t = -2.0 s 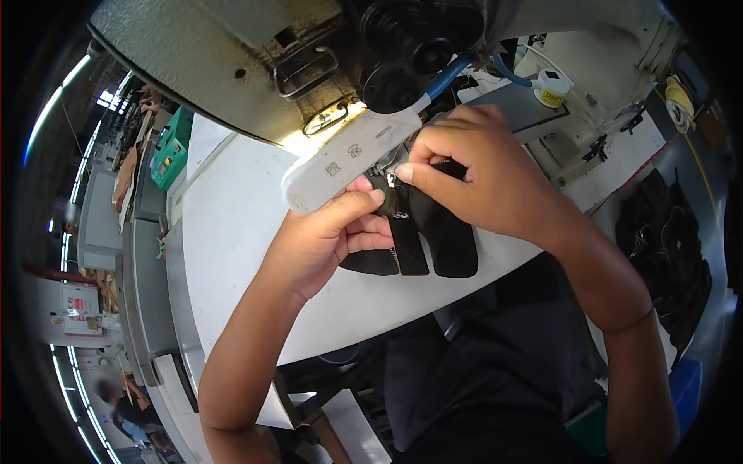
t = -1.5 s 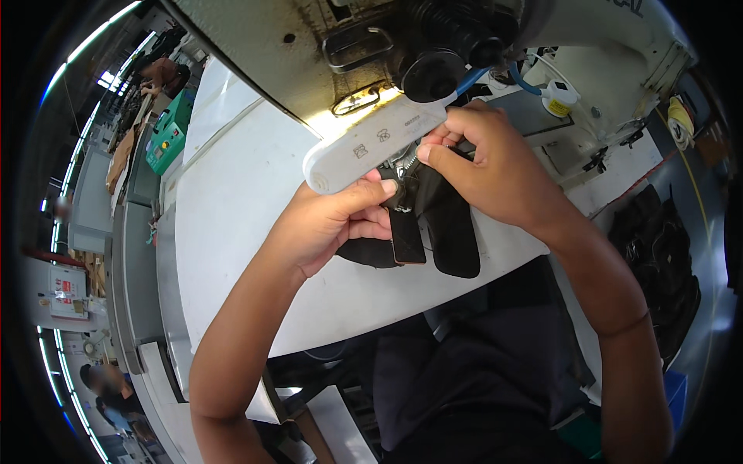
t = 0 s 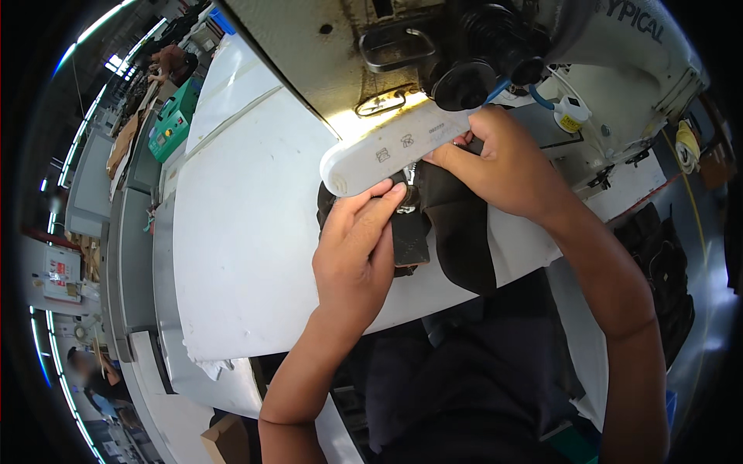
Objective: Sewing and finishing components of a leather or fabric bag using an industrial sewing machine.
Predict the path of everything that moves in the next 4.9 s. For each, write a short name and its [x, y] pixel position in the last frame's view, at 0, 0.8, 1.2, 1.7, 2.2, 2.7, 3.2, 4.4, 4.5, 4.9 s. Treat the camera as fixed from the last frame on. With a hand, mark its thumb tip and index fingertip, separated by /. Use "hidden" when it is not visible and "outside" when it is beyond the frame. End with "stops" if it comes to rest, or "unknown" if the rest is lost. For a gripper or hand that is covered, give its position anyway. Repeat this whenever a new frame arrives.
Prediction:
dark zippered bag with plaid lining: [427, 218] [428, 215] [427, 214] [427, 214] [428, 214] [426, 212] [424, 212] [423, 200] [423, 203] [418, 229]
left hand: [390, 222]/[402, 188] [394, 222]/[405, 180] [409, 232]/[403, 184] [397, 219]/[398, 183] [401, 211]/[402, 179] [398, 208]/[393, 185] [395, 209]/[393, 185] [398, 199]/[394, 177] [399, 201]/[395, 176] [381, 196]/[366, 170]
right hand: [425, 149]/[450, 149] [430, 144]/[447, 149] [432, 145]/[449, 147] [432, 142]/[451, 146] [430, 140]/[446, 141] [431, 141]/[449, 139] [433, 142]/[447, 138] [431, 133]/[443, 130] [432, 134]/[443, 130] [431, 186]/[445, 184]

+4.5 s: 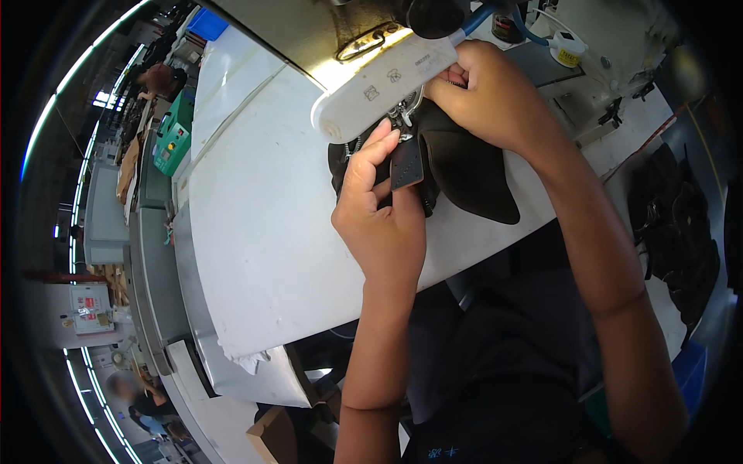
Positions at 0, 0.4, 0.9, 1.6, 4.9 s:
dark zippered bag with plaid lining: [432, 157] [431, 182] [435, 183] [439, 176] [447, 161]
left hand: [406, 157]/[397, 132] [386, 154]/[368, 132] [376, 130]/[372, 123] [380, 125]/[378, 120] [375, 142]/[363, 120]
right hand: [428, 86]/[440, 82] [436, 136]/[451, 132] [434, 118]/[461, 123] [435, 112]/[473, 118] unknown

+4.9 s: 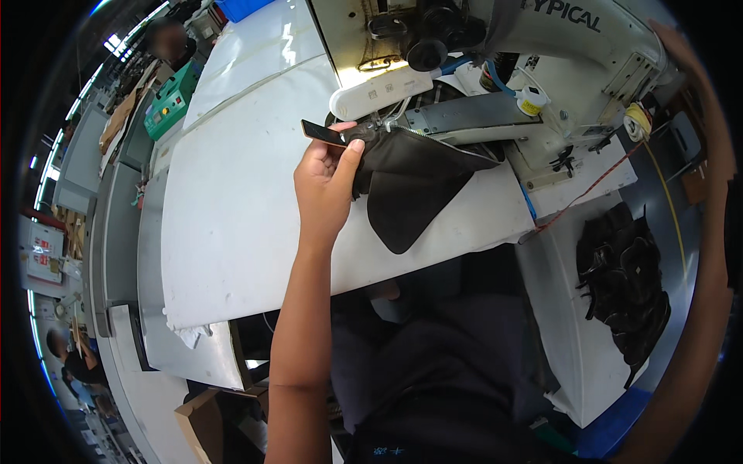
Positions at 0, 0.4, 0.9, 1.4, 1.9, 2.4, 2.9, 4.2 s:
dark zippered bag with plaid lining: [412, 174] [394, 178] [339, 191] [353, 196] [346, 194] stops
blue-handled thread snips: [529, 205] [529, 205] [529, 205] [529, 205] [525, 188] [437, 224] [365, 224] [394, 227]
left hand: [358, 145]/[352, 127] [340, 163]/[337, 150] [291, 225]/[282, 211] [343, 224]/[335, 208] [344, 233]/[321, 215] [356, 235]/[337, 223] stops
right hand: [657, 32]/[665, 54] [667, 45]/[663, 49] [669, 59]/[657, 59] [534, 197]/[531, 185] [533, 188]/[533, 181] [451, 215]/[456, 213] [366, 226]/[388, 216] [386, 235]/[399, 226]

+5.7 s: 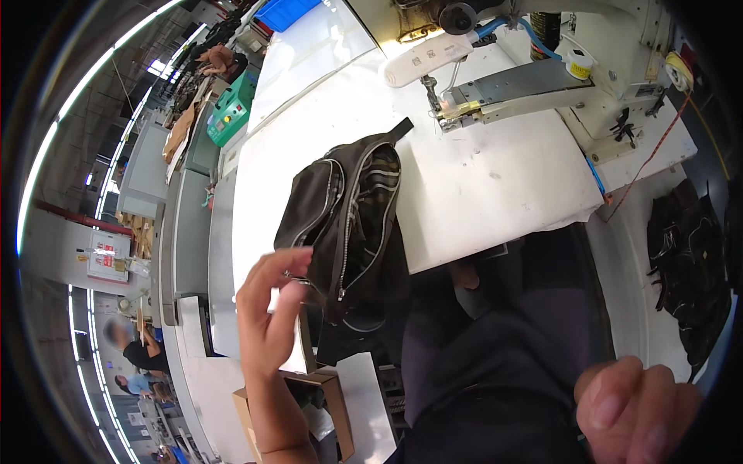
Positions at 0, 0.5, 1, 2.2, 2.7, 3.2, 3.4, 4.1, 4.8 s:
dark zippered bag with plaid lining: [346, 226] [355, 228] [355, 234] [350, 231] [350, 231] [350, 231] [350, 231] [346, 232] [356, 238]
left hand: [318, 291]/[310, 250] [328, 227]/[329, 218] [322, 236]/[332, 218] unknown

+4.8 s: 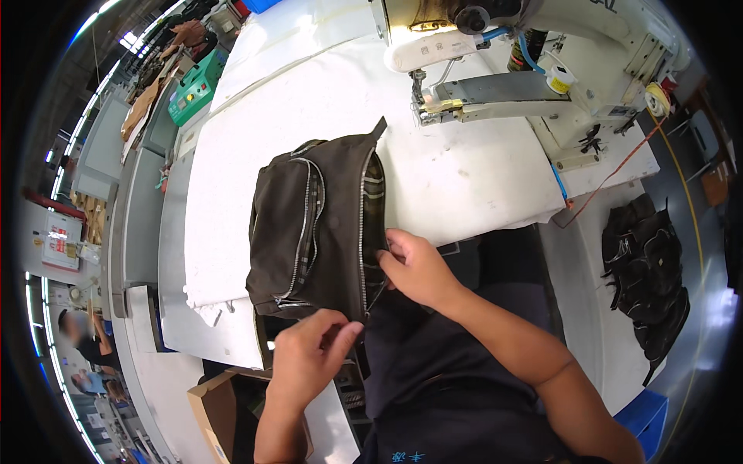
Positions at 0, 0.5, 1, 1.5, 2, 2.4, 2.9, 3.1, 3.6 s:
dark zippered bag with plaid lining: [319, 226] [309, 237] [237, 220] [319, 229] [310, 233] [310, 234] [313, 234] [317, 229] [303, 102]
left hand: [352, 326]/[340, 316] [298, 232]/[292, 219] [178, 233]/[167, 215] [391, 253]/[368, 220] [241, 248]/[226, 241] [271, 241]/[279, 235] [276, 246]/[288, 243] [273, 248]/[285, 244] [260, 54]/[267, 57]
right hand: [370, 251]/[373, 240] [386, 269]/[390, 282] [323, 230]/[347, 247] [397, 207]/[394, 192] [374, 222]/[373, 203] [354, 238]/[349, 216] [361, 276]/[349, 253] [409, 309]/[398, 283] [510, 302]/[520, 277]

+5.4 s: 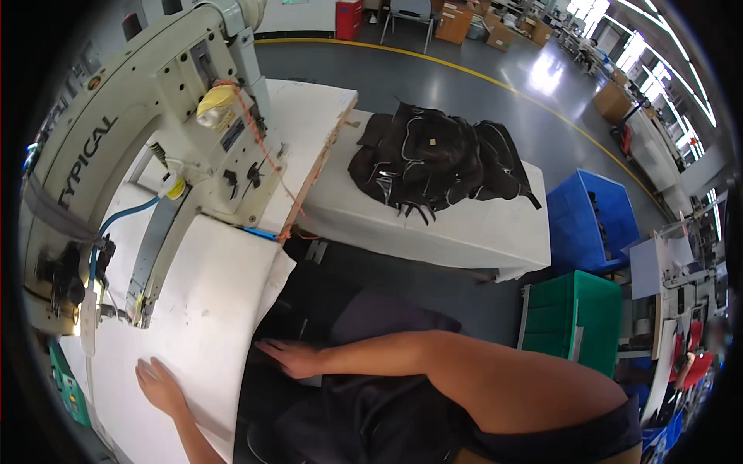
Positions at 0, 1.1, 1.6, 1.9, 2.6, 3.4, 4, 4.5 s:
dark zippered bag with grey and plaid lining: [493, 160] [464, 110] [328, 354] [305, 409] [294, 409] [302, 410] [311, 416] [315, 414]
left hand: [152, 360]/[139, 360] [177, 355]/[166, 345] [256, 436]/[235, 413] [272, 439]/[254, 438] [254, 460]/[242, 446] outside/[258, 459] outside/[265, 463] [303, 461]/[273, 456]
right hand: [281, 364]/[261, 344] [525, 112]/[518, 105] [388, 266]/[372, 256] [361, 295]/[352, 291] [298, 433]/[281, 428] [262, 441]/[277, 455] [287, 461]/outside [286, 457]/[289, 462]

